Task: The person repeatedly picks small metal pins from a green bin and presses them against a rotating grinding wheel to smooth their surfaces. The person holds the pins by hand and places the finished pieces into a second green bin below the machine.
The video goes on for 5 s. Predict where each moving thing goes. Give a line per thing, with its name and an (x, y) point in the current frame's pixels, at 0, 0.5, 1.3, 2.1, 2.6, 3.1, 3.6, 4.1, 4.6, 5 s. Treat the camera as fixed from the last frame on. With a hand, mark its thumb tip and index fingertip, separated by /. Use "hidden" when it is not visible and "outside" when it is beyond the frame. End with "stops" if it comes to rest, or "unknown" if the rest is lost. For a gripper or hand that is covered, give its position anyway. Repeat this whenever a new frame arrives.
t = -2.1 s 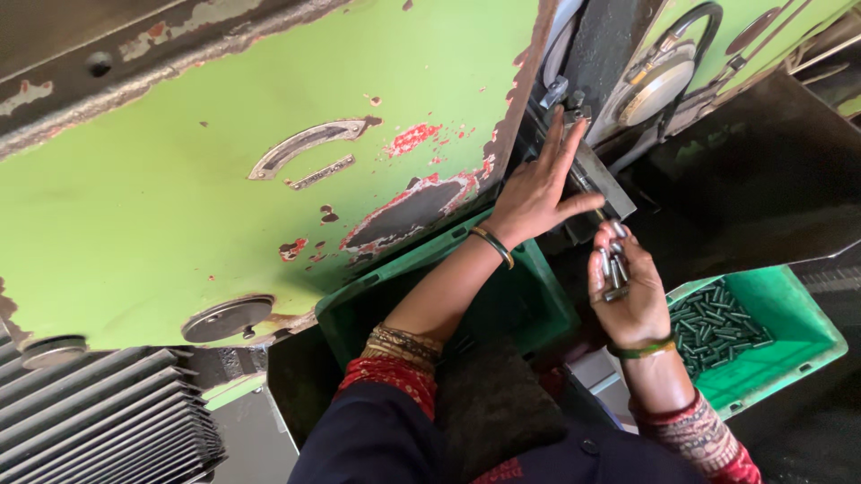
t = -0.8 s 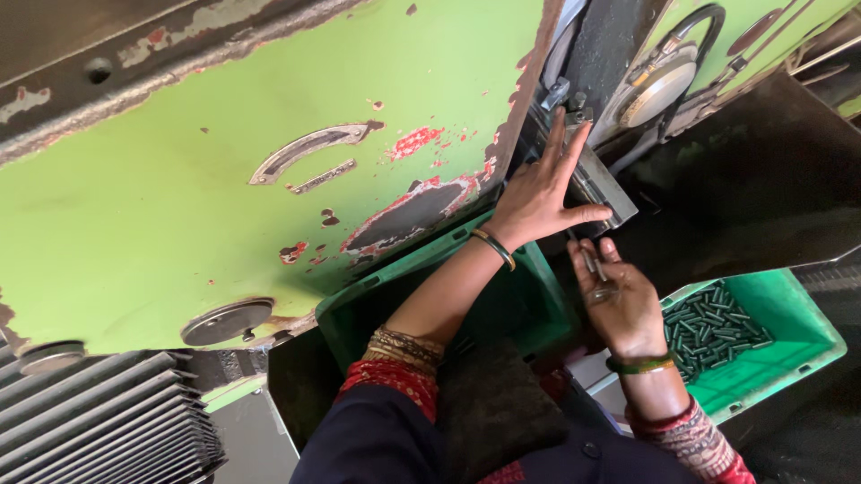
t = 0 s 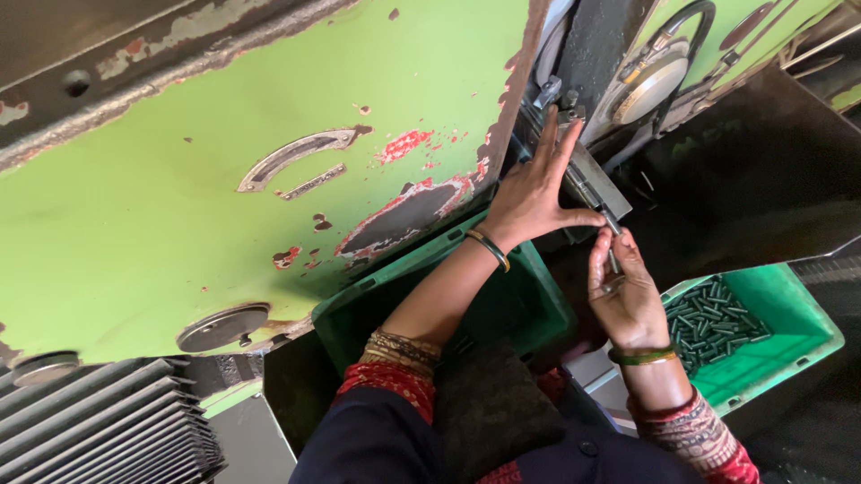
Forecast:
small handful of metal pins: (612, 258) (586, 274) (586, 270) (592, 264) (573, 257) (597, 221) hidden hidden hidden hidden
left hand: (602, 225)/(570, 116) (596, 204)/(569, 117) (599, 217)/(571, 118) (593, 225)/(567, 125) (593, 199)/(569, 121) (592, 219)/(563, 122) (594, 217)/(565, 120) (579, 201)/(558, 124) (573, 183)/(556, 115) (567, 169)/(558, 116)
right hand: (625, 243)/(623, 235) (618, 262)/(578, 243) (599, 263)/(594, 244) (614, 231)/(607, 229) (596, 264)/(580, 249) (608, 230)/(606, 230) (505, 335)/(502, 325) (491, 335)/(489, 327) stops

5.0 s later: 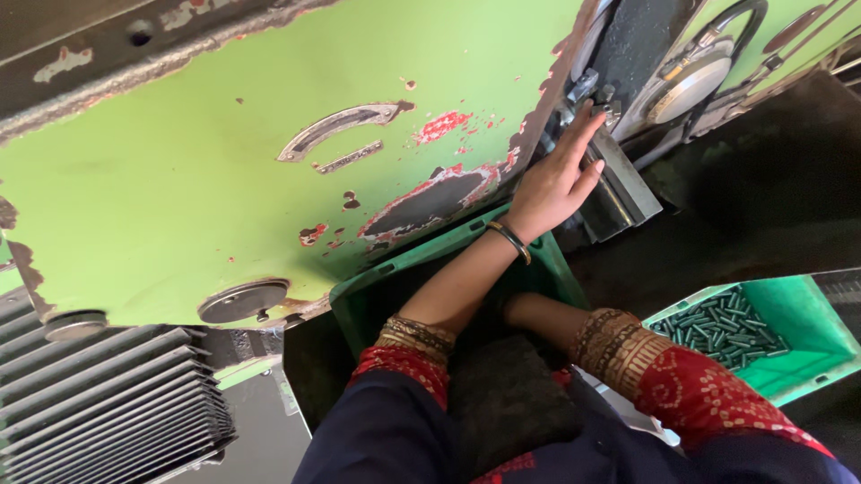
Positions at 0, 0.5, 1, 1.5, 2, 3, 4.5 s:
single metal pin: hidden hidden hidden (637, 219) (611, 254) hidden hidden
left hand: (601, 166)/(598, 111) (594, 153)/(602, 113) (602, 155)/(593, 107) (629, 226)/(603, 108) (619, 167)/(602, 104) (628, 190)/(609, 101) (606, 148)/(607, 107)
right hand: (499, 328)/(497, 321) (497, 328)/(494, 320) (510, 320)/(498, 315) (655, 237)/(652, 232) (633, 261)/(623, 245) (792, 322)/(797, 325) (669, 321)/(670, 303)

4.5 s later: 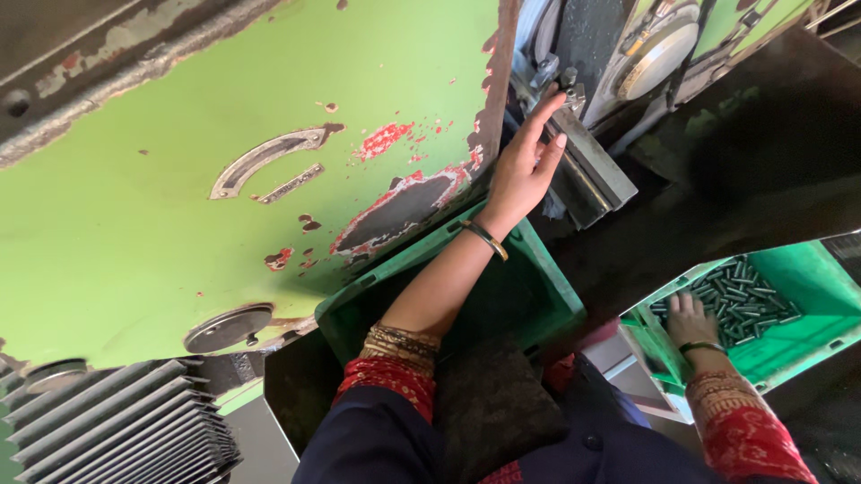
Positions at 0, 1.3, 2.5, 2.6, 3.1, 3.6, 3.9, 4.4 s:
large handful of metal pins: hidden (686, 323) (676, 276) (647, 252) (624, 247) (602, 269) (606, 254) (598, 272)
left hand: (564, 138)/(560, 95) (566, 150)/(559, 100) (599, 175)/(555, 83) (602, 201)/(552, 90) (602, 219)/(564, 101) (584, 161)/(546, 91) (601, 215)/(557, 95) (581, 162)/(560, 97)
right hand: (667, 301)/(667, 283) (688, 290)/(680, 281) (703, 244)/(680, 249) (673, 218)/(652, 224) (657, 212)/(632, 220) (620, 246)/(596, 235) (635, 215)/(606, 217) (614, 252)/(600, 237)

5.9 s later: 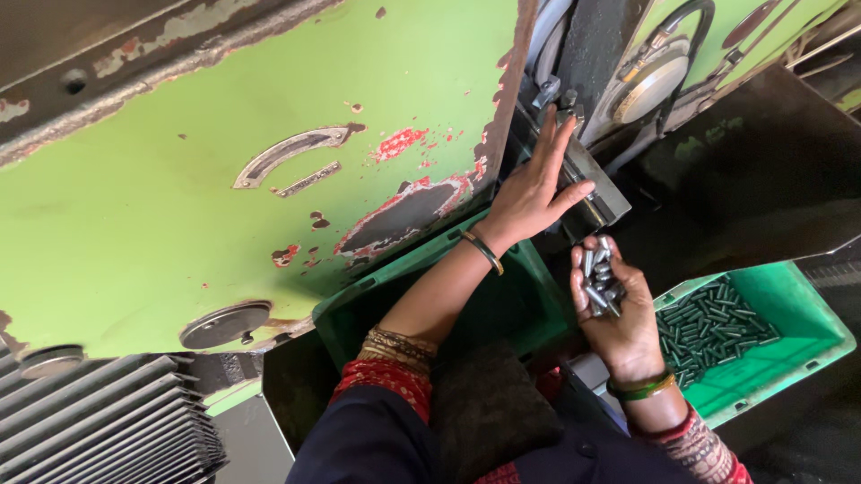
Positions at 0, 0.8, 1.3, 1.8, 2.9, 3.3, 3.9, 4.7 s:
large handful of metal pins: (600, 280) (599, 273) (599, 277) (627, 280) (597, 269) (634, 269) (601, 263) (603, 265)
left hand: (592, 188)/(565, 113) (590, 187)/(570, 116) (598, 213)/(565, 116) (588, 187)/(567, 117) (602, 216)/(569, 116) (593, 196)/(572, 118) (598, 226)/(570, 120) (590, 192)/(567, 119)
right hand: (616, 258)/(606, 242) (609, 252)/(607, 241) (620, 247)/(610, 247) (653, 262)/(646, 258) (627, 232)/(605, 240) (662, 247)/(657, 243) (618, 241)/(610, 234) (622, 243)/(611, 231)

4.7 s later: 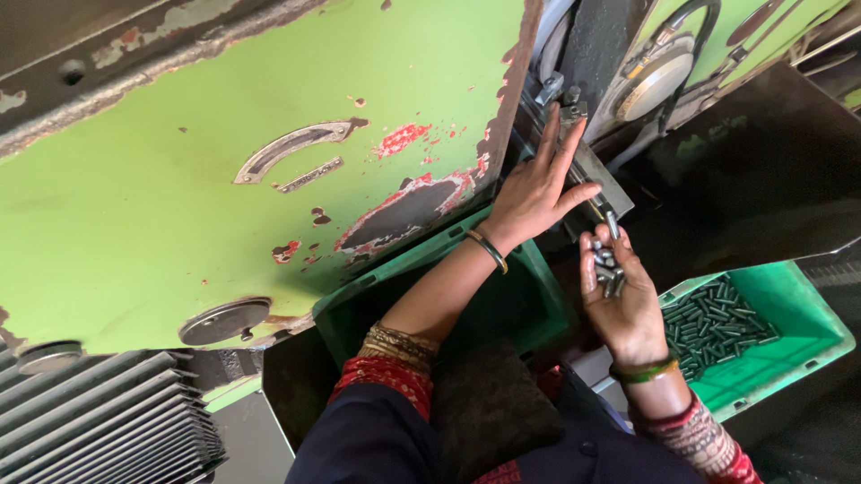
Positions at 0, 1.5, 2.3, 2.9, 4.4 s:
large handful of metal pins: (607, 265) (602, 269) (608, 268) (592, 274) (605, 263)
right hand: (626, 242)/(615, 231) (617, 249)/(609, 233) (621, 242)/(614, 230) (625, 254)/(593, 242) (621, 235)/(617, 230)

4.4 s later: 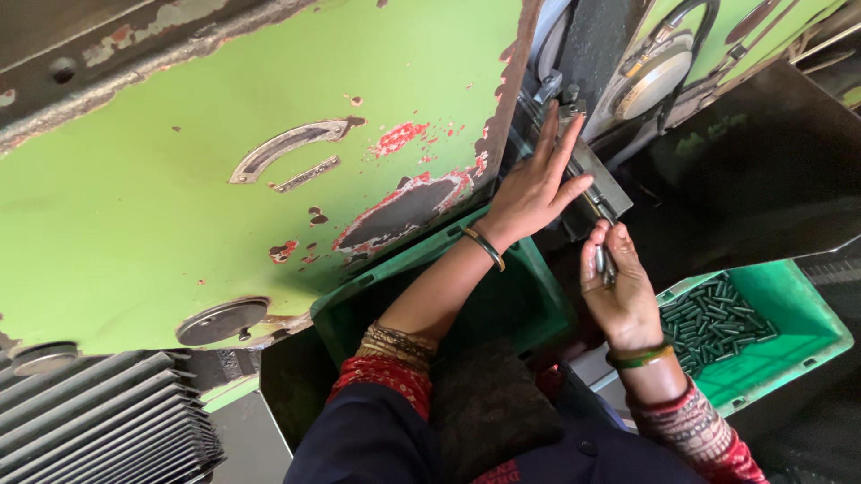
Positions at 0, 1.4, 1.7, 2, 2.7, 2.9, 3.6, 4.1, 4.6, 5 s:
large handful of metal pins: (605, 261) (607, 252) (589, 258) (590, 266) (580, 260) (595, 261) (578, 255) (604, 219) hidden hidden
left hand: (595, 179)/(576, 107) (600, 217)/(573, 115) (603, 206)/(574, 110) (595, 185)/(574, 111) (601, 201)/(574, 113) (596, 189)/(574, 113) (600, 201)/(573, 114) (592, 180)/(577, 113) (604, 225)/(581, 121) (549, 176)/(513, 97)
right hand: (621, 232)/(618, 227) (626, 238)/(616, 229) (625, 229)/(601, 236) (614, 252)/(592, 236) (599, 260)/(589, 237) (613, 254)/(600, 235) (600, 257)/(579, 242) (617, 229)/(618, 228) (708, 292)/(693, 289) (677, 260)/(703, 248)

